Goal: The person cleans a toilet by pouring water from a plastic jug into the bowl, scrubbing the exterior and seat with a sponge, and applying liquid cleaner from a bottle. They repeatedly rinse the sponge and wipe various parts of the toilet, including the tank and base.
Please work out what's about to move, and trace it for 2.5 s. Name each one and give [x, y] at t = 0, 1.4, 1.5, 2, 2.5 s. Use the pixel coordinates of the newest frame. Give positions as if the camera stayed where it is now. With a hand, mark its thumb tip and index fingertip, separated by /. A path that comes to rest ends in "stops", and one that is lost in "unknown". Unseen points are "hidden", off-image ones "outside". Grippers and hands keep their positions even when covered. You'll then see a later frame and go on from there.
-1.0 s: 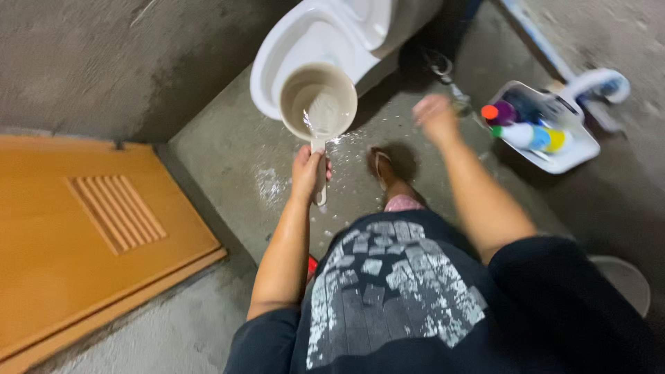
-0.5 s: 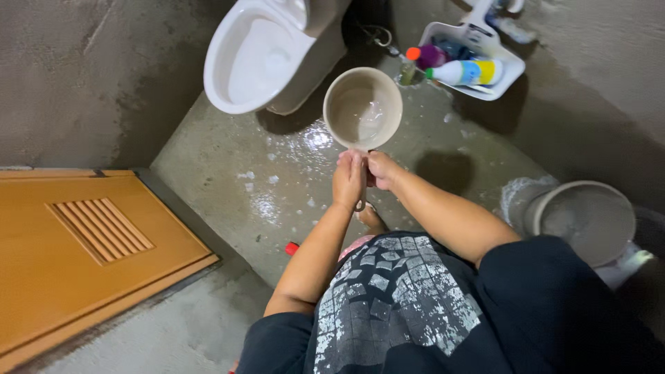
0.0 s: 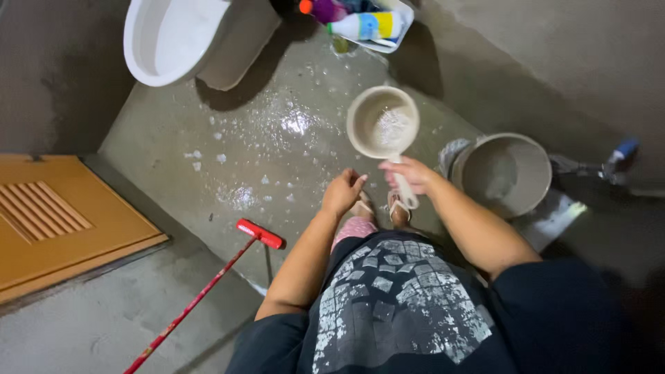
beige plastic water dipper: [384, 127] [447, 121] [453, 116] [407, 94] [396, 61]
left hand: [363, 175]/[354, 181] [371, 121]/[365, 120] [379, 116]/[374, 116] [363, 74]/[366, 74] [367, 52]/[371, 53]
right hand: [385, 166]/[382, 167] [447, 146]/[450, 145] [453, 142]/[456, 141] [428, 137]/[430, 134] [411, 98]/[413, 100]

